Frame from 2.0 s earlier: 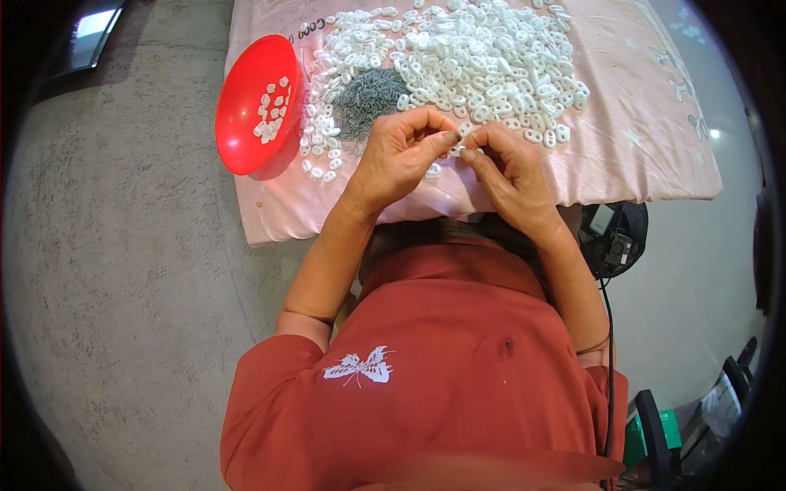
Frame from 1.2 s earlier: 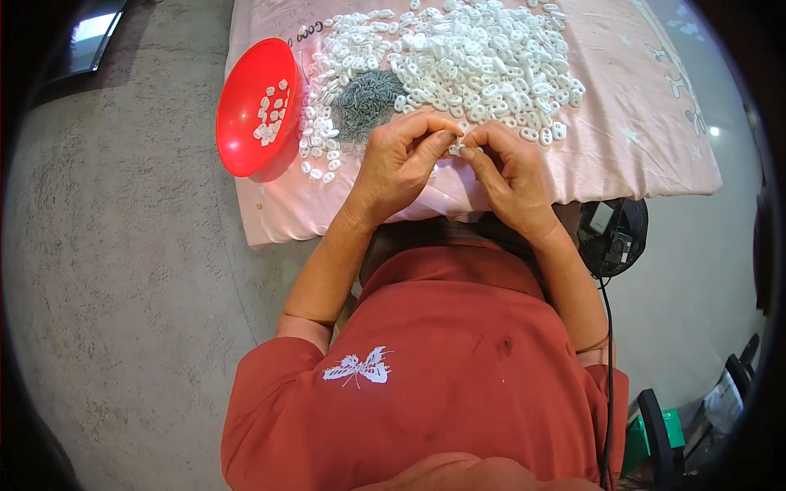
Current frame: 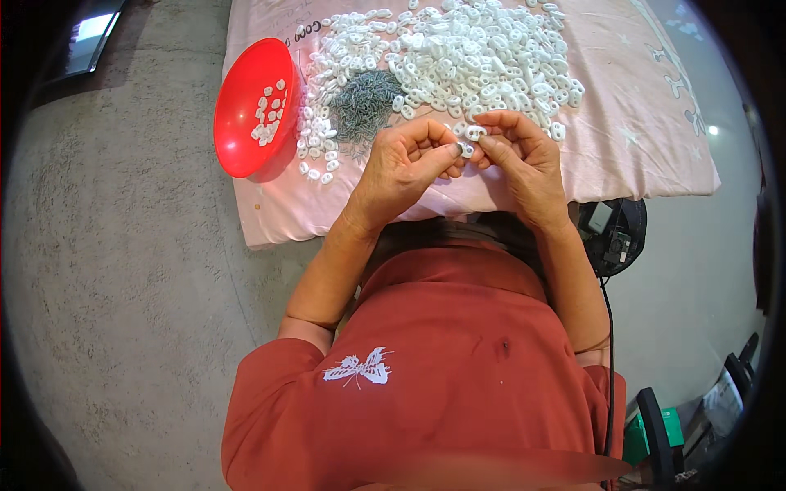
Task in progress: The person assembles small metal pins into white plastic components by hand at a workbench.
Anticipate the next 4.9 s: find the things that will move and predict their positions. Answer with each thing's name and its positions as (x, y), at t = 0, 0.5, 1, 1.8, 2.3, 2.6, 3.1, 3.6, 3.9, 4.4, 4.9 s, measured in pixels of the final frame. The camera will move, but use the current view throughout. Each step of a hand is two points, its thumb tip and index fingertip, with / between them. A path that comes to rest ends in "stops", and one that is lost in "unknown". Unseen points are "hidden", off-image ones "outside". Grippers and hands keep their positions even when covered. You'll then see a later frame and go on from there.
white oval plastic piece with pins: (475, 133) (472, 137) (477, 135) (473, 140) (470, 143) stops
left hand: (454, 148)/(456, 149) (450, 148)/(456, 144) (448, 152)/(449, 155) (450, 154)/(452, 159) (452, 154)/(453, 160) (451, 155)/(452, 161) (452, 152)/(453, 159) (453, 148)/(458, 157) (454, 146)/(459, 154) (462, 171)/(463, 132) (462, 168)/(470, 133)
right hand: (484, 139)/(473, 124) (479, 142)/(470, 126) (486, 138)/(470, 120) (481, 144)/(461, 124) (479, 145)/(460, 127) (478, 147)/(459, 129) (475, 153)/(457, 135) (474, 152)/(465, 135) (474, 152)/(466, 138) (476, 151)/(465, 143) (478, 150)/(470, 143)

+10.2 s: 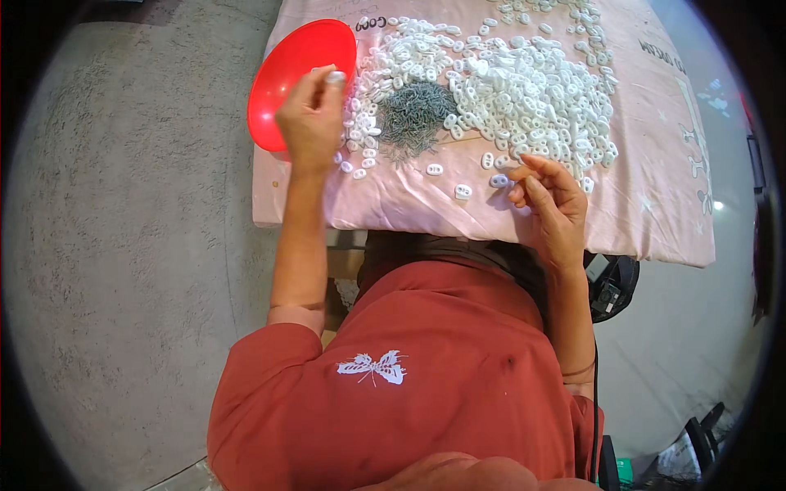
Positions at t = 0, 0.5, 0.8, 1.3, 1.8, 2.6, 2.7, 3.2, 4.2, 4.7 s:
white oval plastic piece: hidden hidden hidden hidden (502, 142) (518, 155) (521, 156) (514, 127) hidden hidden
left hand: (344, 85)/(340, 71) (426, 140)/(429, 136) (440, 135)/(441, 133) (444, 135)/(443, 134) (489, 141)/(498, 132) (515, 156)/(516, 144) (515, 158)/(518, 148) (505, 124)/(514, 120) (494, 170)/(500, 165) (507, 181)/(513, 168)
right hand: (531, 180)/(525, 156) (526, 182)/(519, 166) (530, 181)/(524, 166) (542, 176)/(540, 162) (551, 169)/(561, 150) (525, 173)/(523, 165) (524, 173)/(523, 167) (529, 172)/(530, 171) (548, 169)/(547, 166) unknown

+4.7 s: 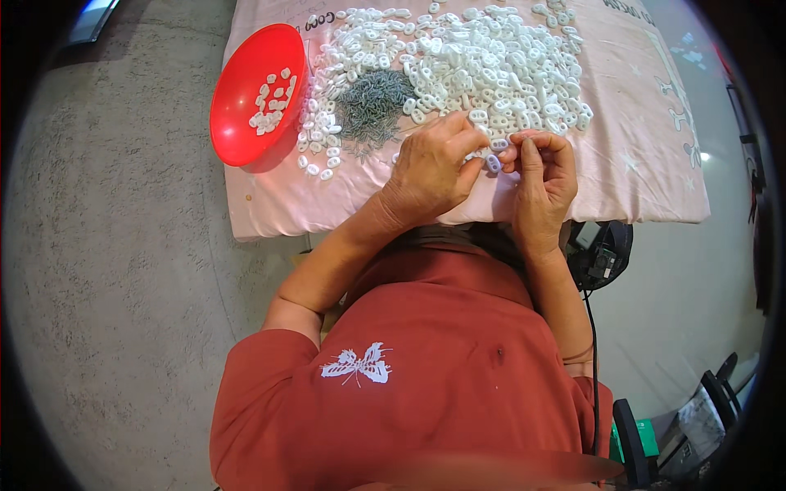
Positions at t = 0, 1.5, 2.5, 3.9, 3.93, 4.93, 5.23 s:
white two-hole plastic piece: (478, 153) (485, 133) (487, 139) (492, 150) (492, 150) hidden hidden
left hand: (477, 159)/(482, 145) (475, 138)/(485, 125) (479, 136)/(488, 125) (480, 142)/(493, 137) (481, 143)/(493, 138) (475, 148)/(488, 142) (474, 154)/(492, 145)

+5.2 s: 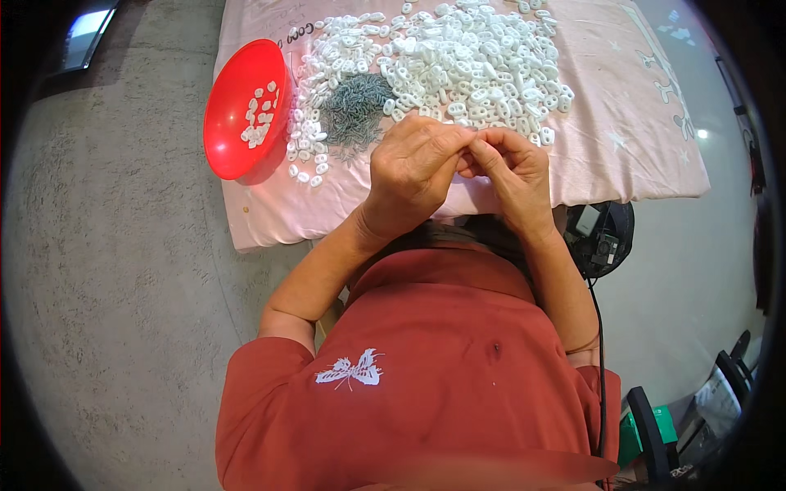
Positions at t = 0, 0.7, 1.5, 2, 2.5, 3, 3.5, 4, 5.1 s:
white two-hole plastic piece: hidden (474, 135) (471, 141) (480, 134) (491, 130) (482, 134) (458, 153) (451, 163) (447, 166)
white oval plastic piece: hidden (444, 146) (437, 142) (419, 141) hidden hidden hidden hidden hidden
white oval plastic piece: hidden hidden hidden (430, 130) (430, 130) (432, 133) (437, 134) (441, 141) (445, 148)
left hand: (454, 147)/(469, 136) (438, 153)/(437, 142) (428, 142)/(439, 133) (408, 138)/(419, 132) (421, 136)/(420, 126) (428, 139)/(428, 125) (426, 136)/(435, 126) (429, 140)/(440, 130) (434, 147)/(443, 139)
right hand: (475, 143)/(466, 140) (479, 139)/(471, 139) (480, 142)/(471, 150) (489, 138)/(477, 142) (500, 135)/(487, 136) (489, 137)/(479, 140) (468, 151)/(466, 162) (461, 161)/(465, 172) (460, 168)/(466, 171)

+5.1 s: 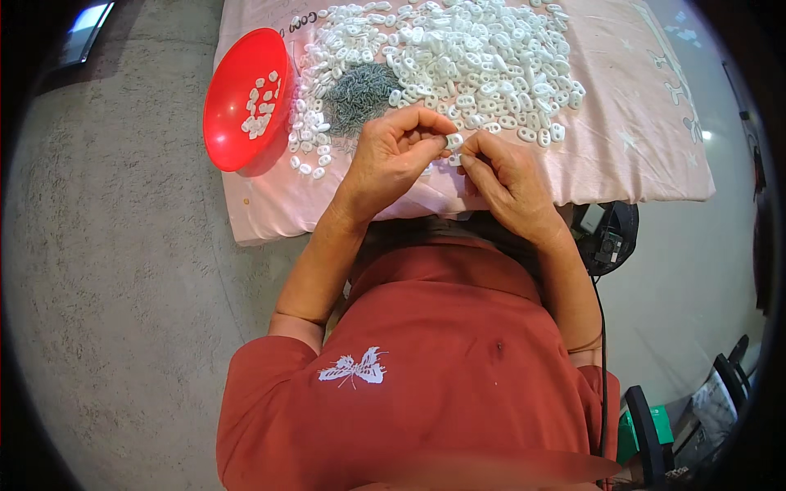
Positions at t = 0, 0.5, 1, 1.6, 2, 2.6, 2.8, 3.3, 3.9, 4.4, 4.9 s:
white two-hole plastic piece: (454, 160) (454, 159) (459, 152) (461, 151) (461, 150) (468, 153) (474, 153) (479, 150) (262, 111) hidden hidden
white oval plastic piece: (453, 141) (453, 141) (457, 142) (459, 143) (461, 140) (466, 146) (472, 146) (479, 145) (262, 107) hidden hidden
left hand: (441, 140)/(451, 132) (438, 142)/(447, 133) (444, 144)/(453, 136) (457, 161)/(457, 133) (460, 159)/(462, 131) (466, 162)/(467, 141) (470, 160)/(472, 139) (477, 158)/(480, 139) (245, 108)/(238, 99) (425, 178)/(429, 166) (561, 63)/(564, 54)
right hand: (468, 162)/(474, 166) (466, 161)/(472, 164) (469, 153)/(472, 159) (471, 152)/(471, 159) (471, 153)/(470, 157) (480, 155)/(476, 142) (484, 156)/(481, 142) (490, 151)/(490, 141) (498, 140)/(493, 122) (512, 143)/(501, 135) (475, 164)/(477, 165)

